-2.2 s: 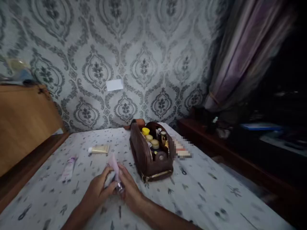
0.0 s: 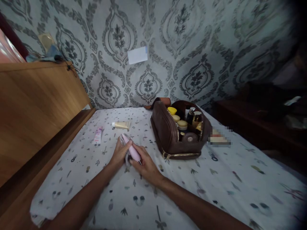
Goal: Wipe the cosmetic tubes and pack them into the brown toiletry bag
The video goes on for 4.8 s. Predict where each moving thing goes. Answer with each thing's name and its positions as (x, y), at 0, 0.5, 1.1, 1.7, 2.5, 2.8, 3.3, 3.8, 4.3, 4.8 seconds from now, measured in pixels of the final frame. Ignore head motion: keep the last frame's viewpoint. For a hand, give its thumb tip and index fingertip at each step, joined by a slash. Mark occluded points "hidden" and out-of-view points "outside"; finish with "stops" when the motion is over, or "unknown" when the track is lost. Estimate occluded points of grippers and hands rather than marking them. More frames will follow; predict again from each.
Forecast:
pale pink tube with silver cap: (131, 149) (126, 145) (126, 142) (129, 152) (126, 150) (131, 152) (130, 152) (129, 148) (138, 149) (138, 164)
white wipe cloth: (126, 157) (120, 147) (110, 140) (126, 144) hidden hidden hidden (116, 148) (120, 159) (126, 157)
left hand: (132, 140)/(128, 138) (115, 130)/(123, 135) (104, 130)/(109, 130) (129, 143)/(129, 146) (120, 137)/(119, 141) (129, 144)/(127, 149) (129, 143)/(128, 148) (119, 136)/(117, 141) (130, 143)/(127, 149) (128, 139)/(129, 140)
right hand: (130, 159)/(130, 143) (133, 154)/(132, 151) (134, 153)/(134, 147) (130, 158)/(130, 151) (133, 155)/(132, 148) (133, 154)/(133, 148) (131, 157)/(134, 150) (138, 148)/(138, 146) (143, 144)/(141, 142) (134, 149)/(132, 155)

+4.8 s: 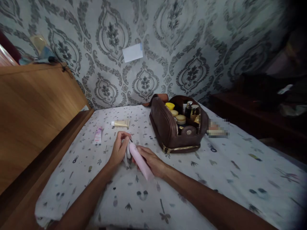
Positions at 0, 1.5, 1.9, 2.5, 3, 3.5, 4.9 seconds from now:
pale pink tube with silver cap: (140, 160) (144, 143) (152, 153) (190, 149) (212, 144) (207, 127) (169, 104)
white wipe cloth: (127, 154) (140, 166) (139, 154) (155, 139) (174, 139) (187, 148) (156, 140)
left hand: (128, 136)/(129, 138) (149, 154)/(145, 143) (150, 164)/(150, 152) (165, 130)/(155, 129) (187, 135)/(172, 135) (205, 139)/(187, 138) (163, 124)/(159, 128)
right hand: (135, 146)/(133, 152) (143, 140)/(143, 133) (160, 157)/(158, 147) (223, 160)/(217, 143) (246, 147)/(238, 129) (224, 143)/(206, 122) (171, 108)/(169, 111)

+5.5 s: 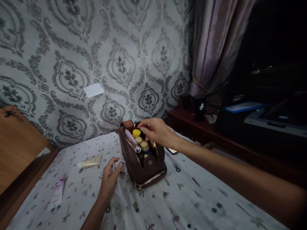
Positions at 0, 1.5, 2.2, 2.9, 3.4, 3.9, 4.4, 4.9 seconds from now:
cream tube with white cap: (90, 162) (90, 162) (93, 161) (91, 163) (110, 191) (109, 189) (109, 194) (109, 197)
white wipe cloth: (120, 172) (99, 165) (79, 196) (79, 191) (99, 202) (98, 207) (98, 213) (94, 200)
left hand: (122, 161)/(121, 161) (98, 157)/(99, 153) (85, 168)/(88, 161) (86, 171)/(88, 163) (98, 202)/(103, 183) unknown
right hand: (142, 129)/(138, 132) (129, 140)/(130, 143) (104, 214)/(97, 208) (107, 199)/(107, 192) (113, 192)/(109, 186) (111, 192)/(109, 181) (109, 196)/(107, 190) (109, 199)/(107, 189)

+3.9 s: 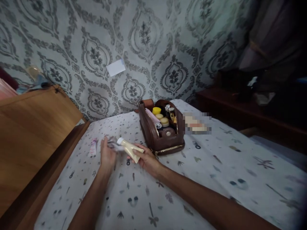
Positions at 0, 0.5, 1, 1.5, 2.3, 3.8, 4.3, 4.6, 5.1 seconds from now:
white wipe cloth: (123, 160) (122, 163) (120, 154) (123, 153) (123, 156) (129, 151) (129, 147) (120, 156) (121, 157)
right hand: (133, 149)/(131, 144) (131, 152)/(129, 150) (131, 153)/(129, 149) (131, 153)/(129, 146) (127, 158)/(126, 151) (134, 146)/(135, 149) (134, 147)/(135, 148) (132, 148)/(132, 148) (133, 147)/(135, 145)

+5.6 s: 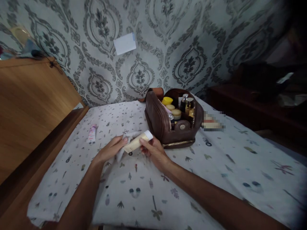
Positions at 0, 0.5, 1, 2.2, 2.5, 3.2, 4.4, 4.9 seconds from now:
cream tube with white cap: (137, 142) (136, 148) (136, 145) (137, 152) (137, 154) (159, 133) (185, 105) (180, 107)
white wipe cloth: (125, 144) (127, 141) (126, 136) (125, 142) (124, 145) (125, 144) (132, 144) (133, 144)
left hand: (130, 138)/(131, 146) (131, 137)/(133, 141) (129, 136)/(133, 133) (130, 133)/(129, 135) (128, 134)/(127, 135) (129, 133)/(128, 137) (134, 143)/(133, 140) unknown
right hand: (139, 139)/(141, 138) (135, 144)/(135, 140) (133, 148)/(134, 140) (138, 141)/(131, 145) (138, 145)/(133, 143) (166, 121)/(148, 119) (189, 104)/(186, 102) (181, 105)/(176, 100)

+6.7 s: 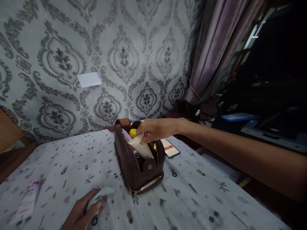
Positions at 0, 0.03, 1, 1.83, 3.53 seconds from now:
white and pink printed tube: (29, 199) (29, 199) (29, 199) (29, 199) (82, 186)
white wipe cloth: (98, 200) (98, 200) (98, 201) (89, 207) (61, 219)
left hand: (97, 200)/(99, 190) (97, 200)/(100, 190) (96, 200)/(98, 190) (98, 192)/(99, 193) (77, 192)/(70, 189)
right hand: (143, 142)/(141, 143) (143, 142)/(141, 143) (138, 138)/(133, 134) (110, 206)/(120, 206) (103, 202)/(97, 187)

